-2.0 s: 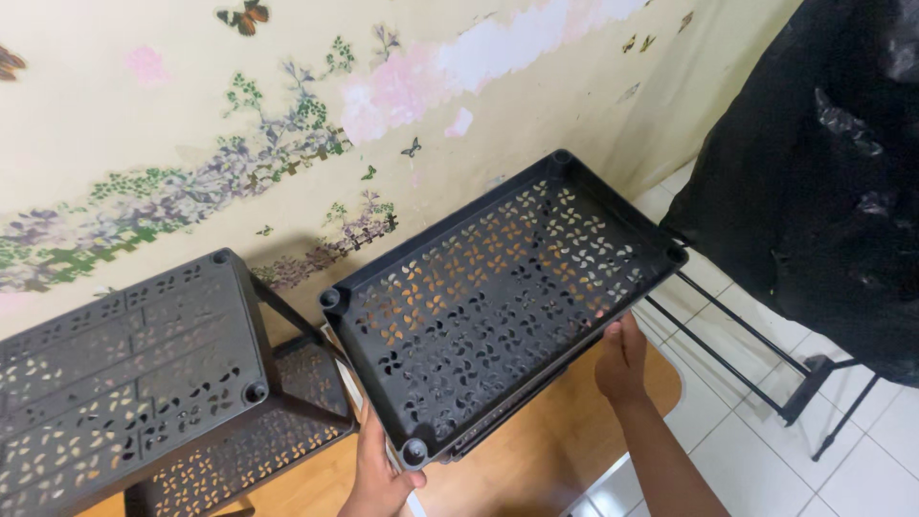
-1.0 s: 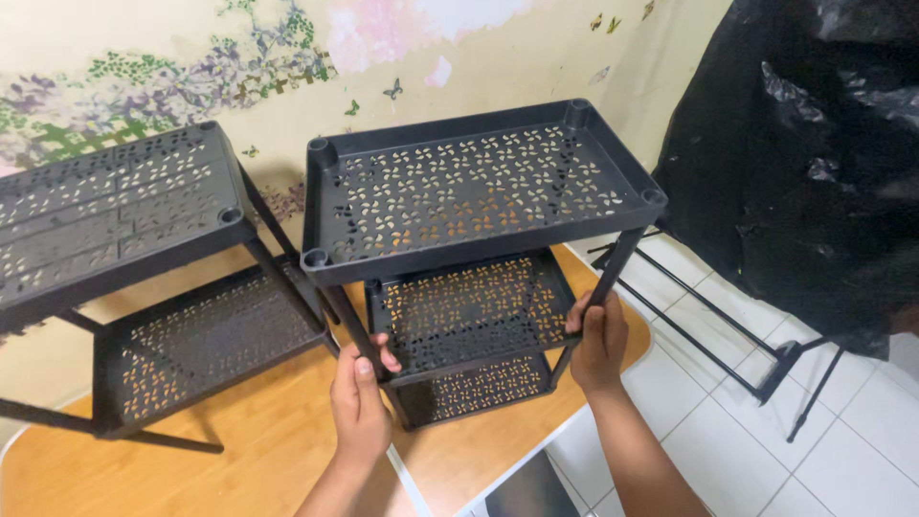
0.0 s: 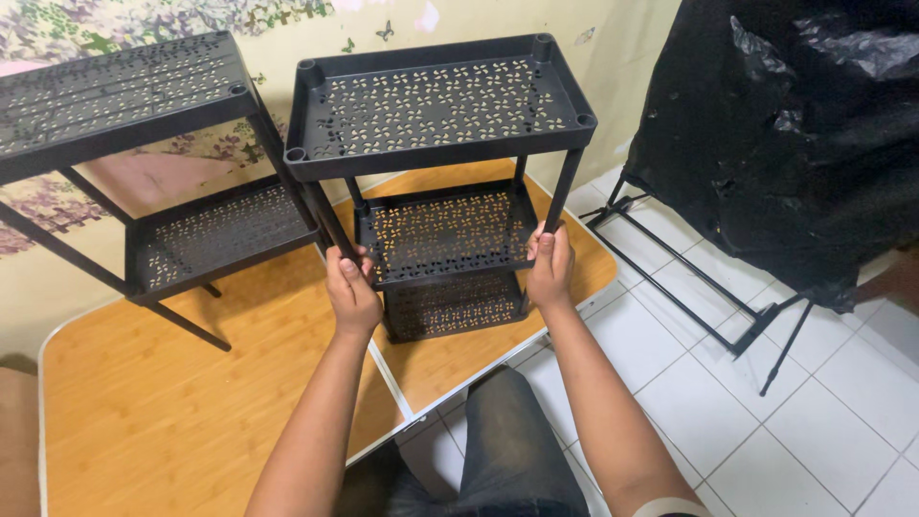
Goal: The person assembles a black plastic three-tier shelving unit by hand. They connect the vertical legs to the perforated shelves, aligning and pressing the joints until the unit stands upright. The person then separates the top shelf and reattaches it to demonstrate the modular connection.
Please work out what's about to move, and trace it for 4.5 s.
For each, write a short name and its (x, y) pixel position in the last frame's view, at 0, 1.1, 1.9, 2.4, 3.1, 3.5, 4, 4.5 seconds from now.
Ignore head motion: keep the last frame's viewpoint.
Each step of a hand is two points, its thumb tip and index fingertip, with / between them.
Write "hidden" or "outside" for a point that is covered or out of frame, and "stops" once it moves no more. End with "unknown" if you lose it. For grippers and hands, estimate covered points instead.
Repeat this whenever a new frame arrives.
left hand: (347, 256)/(361, 255) (351, 258)/(366, 253) (345, 258)/(359, 256) (329, 258)/(345, 253) (325, 261)/(343, 260) (319, 248)/(287, 211) (324, 155)/(308, 145) (326, 157)/(308, 153)
right hand: (547, 233)/(534, 238) (549, 232)/(539, 237) (550, 237)/(535, 242) (592, 148)/(589, 93) (568, 138)/(555, 118) (576, 138)/(568, 105) (582, 143)/(585, 100) (579, 149)/(585, 107)

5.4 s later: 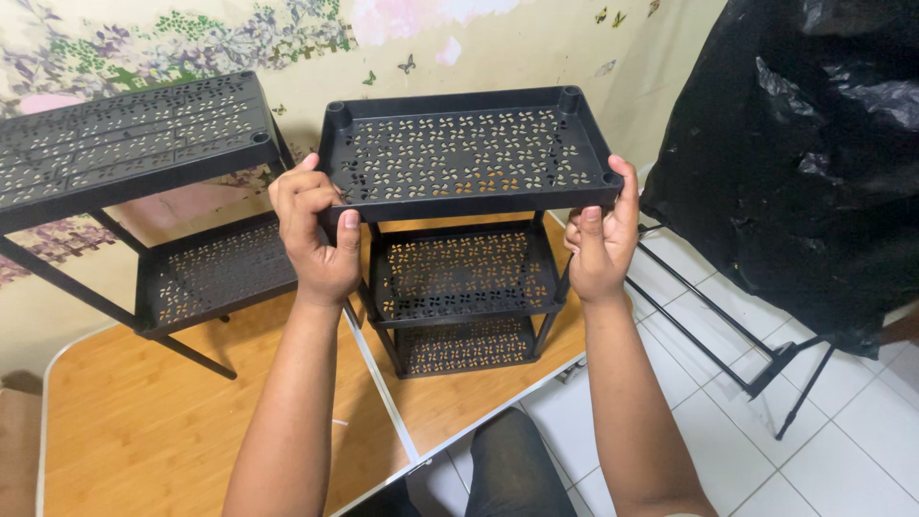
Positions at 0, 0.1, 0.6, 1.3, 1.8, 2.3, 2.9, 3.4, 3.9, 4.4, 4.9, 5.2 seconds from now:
left hand: (356, 208)/(340, 202) (356, 208)/(340, 202) (356, 208)/(338, 204) (342, 207)/(300, 176) (354, 223)/(321, 183) (345, 215)/(320, 182) (339, 220)/(317, 180) (342, 223)/(319, 184) (342, 224)/(321, 185) (330, 221)/(310, 169) (312, 189)/(313, 143) (317, 165)/(329, 123)
right hand: (592, 204)/(615, 159) (591, 204)/(614, 158) (578, 206)/(614, 160) (575, 202)/(609, 160) (579, 203)/(614, 162) (582, 202)/(617, 164) (579, 205)/(612, 164) (578, 204)/(611, 164) (579, 203)/(612, 165) (582, 207)/(617, 160) (582, 217)/(616, 167) (592, 231)/(603, 217)

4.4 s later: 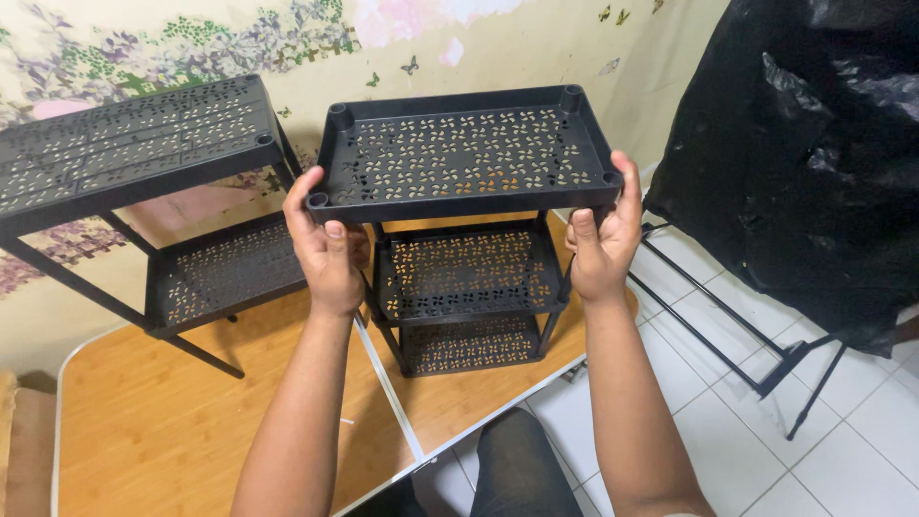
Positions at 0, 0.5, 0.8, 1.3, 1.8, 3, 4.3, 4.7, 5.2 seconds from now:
left hand: (333, 223)/(312, 173) (314, 192)/(316, 147) (319, 168)/(331, 127) (327, 143)/(347, 111) (309, 125)/(348, 145) (466, 256)/(473, 222) (477, 258)/(481, 230) (487, 256)/(484, 231) (498, 265)/(483, 231)
right hand: (581, 206)/(616, 159) (581, 215)/(615, 165) (592, 230)/(603, 216) (559, 249)/(612, 202) (497, 277)/(527, 240) (497, 272)/(577, 246) (489, 276)/(529, 222) (484, 278)/(523, 229) (486, 274)/(523, 229)

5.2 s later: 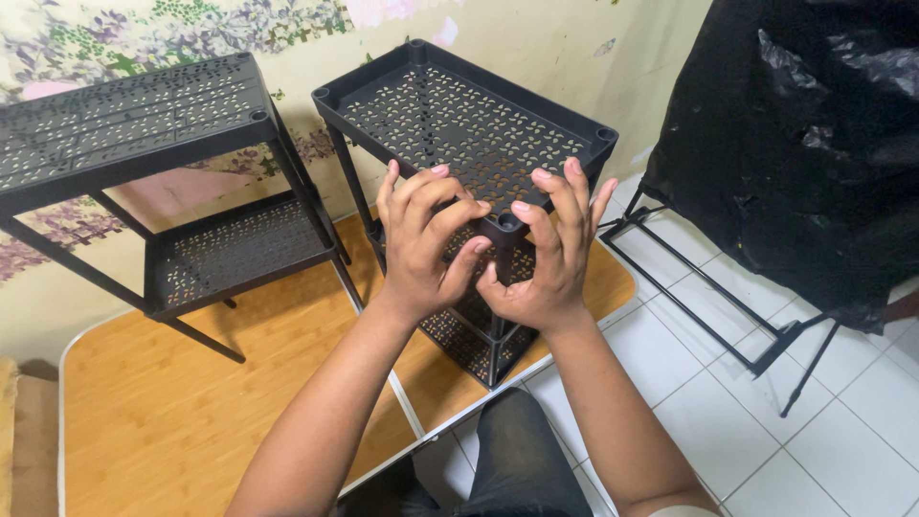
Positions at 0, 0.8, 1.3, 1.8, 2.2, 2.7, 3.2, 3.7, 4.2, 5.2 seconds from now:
left hand: (495, 242)/(479, 207) (488, 233)/(480, 207) (491, 258)/(472, 201) (520, 254)/(468, 205) (516, 243)/(467, 206) (515, 252)/(468, 208) (510, 251)/(464, 206) (501, 252)/(459, 213) (478, 243)/(454, 211) (472, 252)/(484, 248)
right hand: (483, 251)/(520, 204) (486, 250)/(522, 199) (468, 255)/(516, 200) (500, 251)/(514, 191) (513, 235)/(508, 196) (549, 200)/(566, 165) (550, 202)/(565, 167) (546, 209)/(566, 177) (531, 210)/(551, 176) (528, 222)/(557, 185)

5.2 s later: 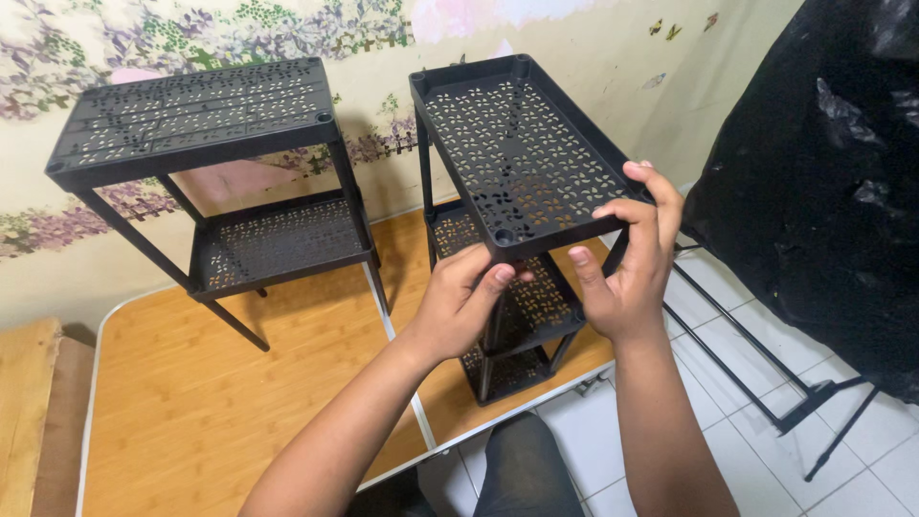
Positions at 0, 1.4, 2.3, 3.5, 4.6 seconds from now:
left hand: (511, 269)/(521, 265) (620, 322)/(614, 243) (581, 229)/(606, 201) (584, 224)/(606, 199) (583, 230)/(596, 204)
right hand: (571, 246)/(602, 213) (679, 162)/(646, 111) (633, 246)/(656, 172) (621, 235)/(643, 198) (607, 237)/(642, 200)

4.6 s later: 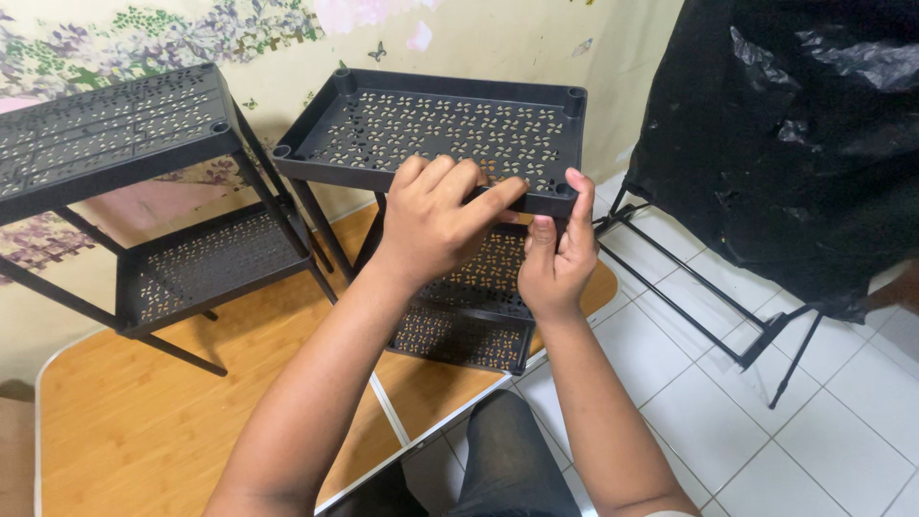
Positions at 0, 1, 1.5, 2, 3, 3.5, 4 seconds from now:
black three-tier plastic shelving unit: (442, 211) (442, 211) (437, 205) (426, 217) (437, 221) (435, 221) (423, 223)
left hand: (514, 210)/(521, 182) (526, 219)/(518, 182) (493, 208)/(457, 199) (384, 179)/(359, 199) (309, 136)/(304, 129) (360, 208)/(362, 195) (468, 242)/(456, 217)
right hand: (542, 214)/(572, 171) (544, 210)/(579, 161) (497, 238)/(536, 179) (536, 224)/(574, 186) (508, 230)/(527, 186) (498, 238)/(517, 205) (483, 239)/(509, 202)

